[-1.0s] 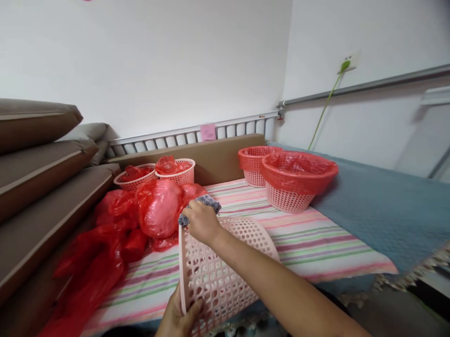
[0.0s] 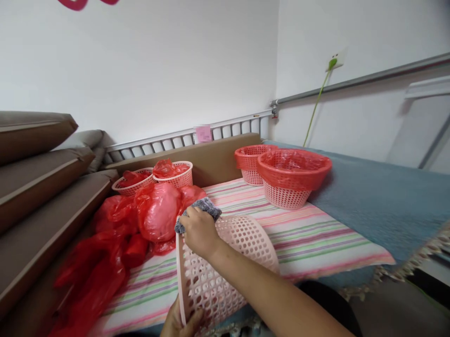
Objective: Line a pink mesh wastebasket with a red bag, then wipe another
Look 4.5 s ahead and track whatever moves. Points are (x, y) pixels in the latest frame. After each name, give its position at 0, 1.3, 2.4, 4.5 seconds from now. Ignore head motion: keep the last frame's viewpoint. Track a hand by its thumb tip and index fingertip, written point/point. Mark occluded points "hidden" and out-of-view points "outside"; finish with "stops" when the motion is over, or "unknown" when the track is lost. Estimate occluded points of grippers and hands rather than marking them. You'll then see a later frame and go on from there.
left hand: (202, 306)/(200, 279) (200, 297)/(195, 267) unknown
right hand: (185, 228)/(185, 228) (189, 222)/(187, 221) (191, 222)/(189, 223) (195, 222)/(191, 223)

